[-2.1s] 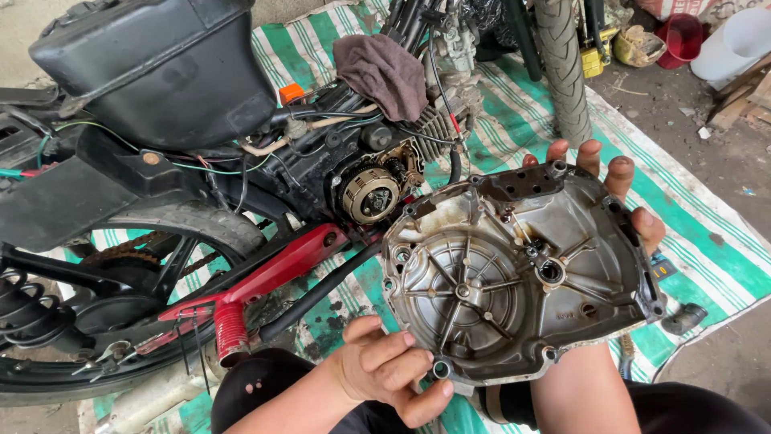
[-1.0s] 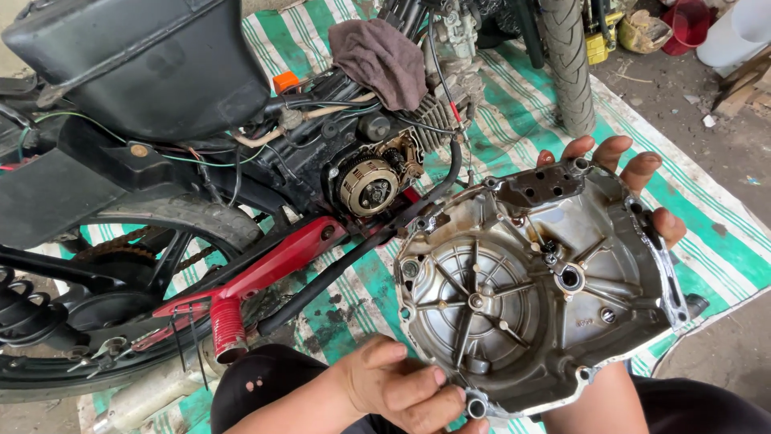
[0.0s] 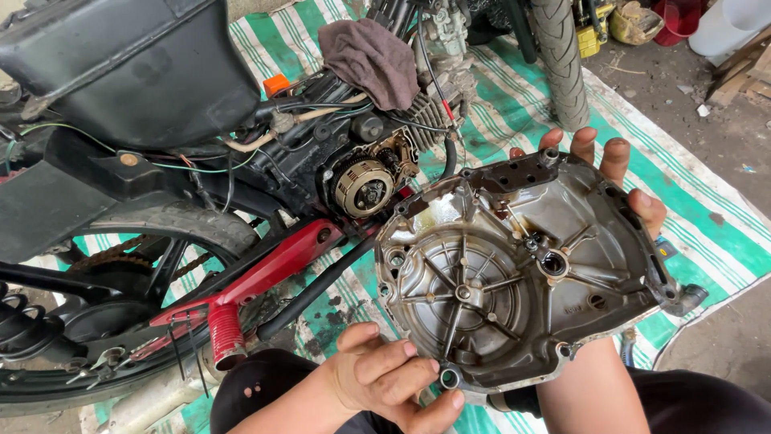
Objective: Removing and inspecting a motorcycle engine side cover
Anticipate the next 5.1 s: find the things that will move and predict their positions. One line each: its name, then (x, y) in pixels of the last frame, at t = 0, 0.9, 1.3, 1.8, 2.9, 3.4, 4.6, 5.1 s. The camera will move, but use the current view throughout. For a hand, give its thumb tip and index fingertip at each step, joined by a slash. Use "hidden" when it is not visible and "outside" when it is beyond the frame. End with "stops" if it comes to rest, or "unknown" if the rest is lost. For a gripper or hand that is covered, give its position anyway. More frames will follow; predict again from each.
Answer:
silver engine side cover: (523, 275) (529, 277) (537, 295) (536, 290) (567, 283) (545, 298) (502, 282) (494, 283)
left hand: (452, 389)/(460, 393) (459, 389)/(470, 400) (445, 401)/(451, 405) (461, 400)/(471, 418) (460, 348)/(467, 372) (424, 315)/(400, 258) (451, 299)/(416, 247) (434, 299)/(414, 246)
right hand: (641, 198)/(623, 153) (657, 204)/(643, 152) (682, 219)/(670, 161) (689, 216)/(677, 160) (723, 255)/(638, 158) (656, 276)/(598, 211) (607, 268)/(558, 204) (605, 274)/(556, 210)

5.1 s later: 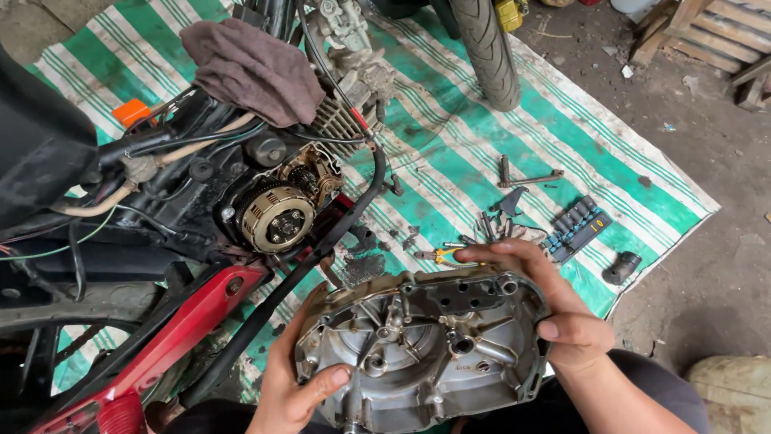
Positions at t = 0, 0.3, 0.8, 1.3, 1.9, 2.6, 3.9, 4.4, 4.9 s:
silver engine side cover: (422, 350) (417, 351) (416, 351) (411, 357) (399, 363) (393, 360) (397, 344) (399, 339) (420, 335)
left hand: (349, 376)/(330, 292) (330, 368)/(321, 306) (328, 361)/(329, 333) (331, 369)/(324, 308) (311, 393)/(291, 305) (309, 410)/(270, 317) (308, 406)/(275, 315) (306, 397)/(277, 312) (316, 364)/(310, 304)
right hand: (552, 340)/(490, 247) (540, 316)/(478, 250) (521, 288)/(471, 245) (499, 264)/(484, 260) (509, 305)/(494, 288) (517, 335)/(497, 315) (521, 298)/(503, 280) (519, 286)/(504, 265) (515, 255)/(500, 246)

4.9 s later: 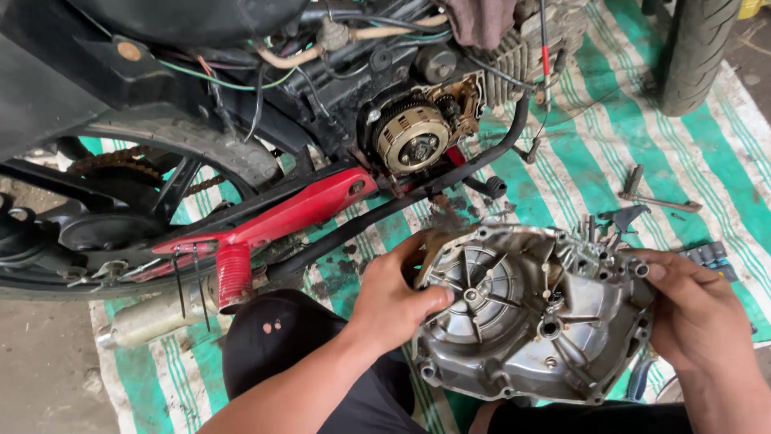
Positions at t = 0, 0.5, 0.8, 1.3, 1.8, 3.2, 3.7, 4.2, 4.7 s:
silver engine side cover: (534, 313) (535, 298) (532, 290) (517, 273) (502, 247) (502, 247) (500, 252) (505, 257) (506, 259)
left hand: (444, 299)/(441, 242) (460, 278)/(450, 238) (462, 281)/(451, 237) (438, 271)/(425, 225) (408, 265)/(407, 216) (410, 269)/(404, 213) (414, 269)/(400, 212) (422, 273)/(397, 218) (421, 282)/(400, 210)
right hand: (657, 274)/(640, 259) (649, 247)/(632, 245) (641, 239)/(625, 238) (669, 228)/(672, 204) (458, 431)/(486, 367) (473, 416)/(494, 342) (463, 410)/(471, 343) (461, 411)/(465, 347) (457, 411)/(454, 352)

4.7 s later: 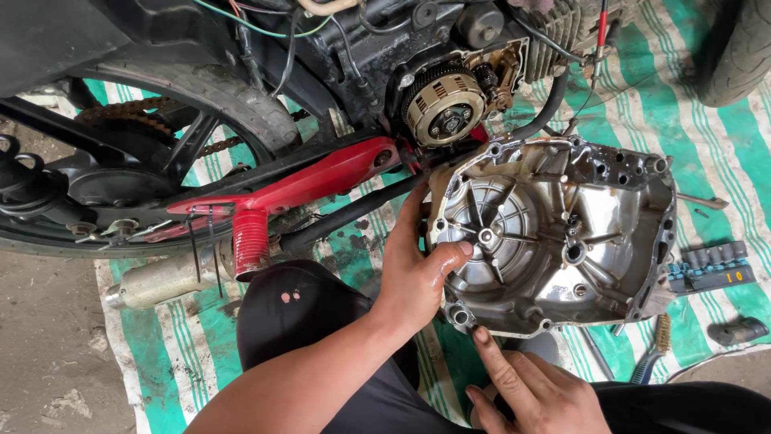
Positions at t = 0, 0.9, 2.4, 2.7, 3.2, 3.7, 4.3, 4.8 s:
silver engine side cover: (551, 235) (556, 254) (535, 270) (543, 258) (537, 251) (572, 222) (565, 197) (577, 227)
dirty grey rag: (658, 298) (658, 298) (658, 298) (658, 298) (658, 298) (658, 298) (627, 272) outside
left hand: (459, 254)/(435, 180) (474, 269)/(450, 199) (480, 269)/(468, 245) (485, 257)/(486, 247) (480, 254)/(484, 236) (510, 230)/(514, 231) (511, 217)/(500, 202) (522, 238)/(520, 228)
right hand: (479, 389)/(483, 330) (502, 409)/(468, 362) (705, 337)/(708, 272) (727, 336)/(725, 273) outside outside (632, 288)/(633, 283) outside

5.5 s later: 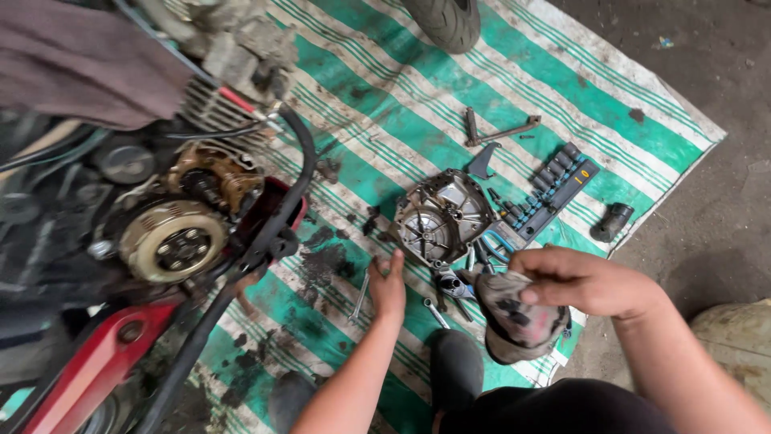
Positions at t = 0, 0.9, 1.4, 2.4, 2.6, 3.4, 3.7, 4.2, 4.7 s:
dirty grey rag: (520, 313) outside (363, 409) (344, 415) (342, 431) outside (375, 422) (387, 386) (372, 418)
left hand: (397, 255)/(377, 258) outside (299, 410)/(289, 386) (317, 402)/(323, 414) (312, 421)/(355, 409) outside/(331, 365) outside/(254, 359) outside/(368, 419) (327, 414)/outside
right hand: (525, 299)/(528, 299) outside/(308, 398) (400, 372)/(389, 346) (356, 408)/(349, 389) outside/(334, 363) outside (390, 385)/(367, 380) (406, 360)/(392, 346) (389, 391)/(375, 359)

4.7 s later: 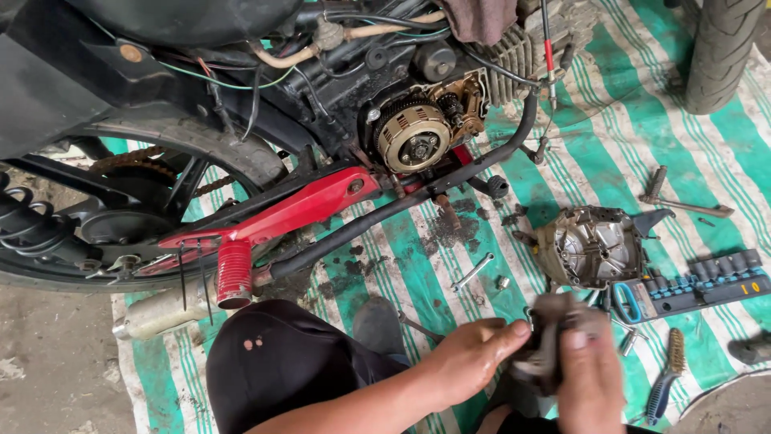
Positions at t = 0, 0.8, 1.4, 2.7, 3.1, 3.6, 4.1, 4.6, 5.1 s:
silver engine side cover: (589, 247) (589, 247) (589, 247) (589, 247) (589, 247) (589, 247) (589, 247) (601, 227) (605, 229)
dirty grey rag: (545, 350) (491, 313) (507, 334) (536, 334) (563, 340) outside (662, 281) (687, 267) (687, 267)
left hand: (521, 323)/(499, 366) (494, 299)/(514, 292) (505, 343)/(501, 310) (491, 367)/(488, 309) (490, 351)/(503, 322) (487, 385)/(487, 368) (522, 299)/(520, 295) (541, 221)/(543, 203) (535, 222)/(533, 216)
right hand: (573, 336)/(551, 308) (495, 364)/(508, 321) (524, 379)/(516, 302) (507, 367)/(499, 321) (498, 367)/(507, 306) outside (641, 303)/(678, 296) (587, 258)/(586, 255) (558, 214)/(550, 219)

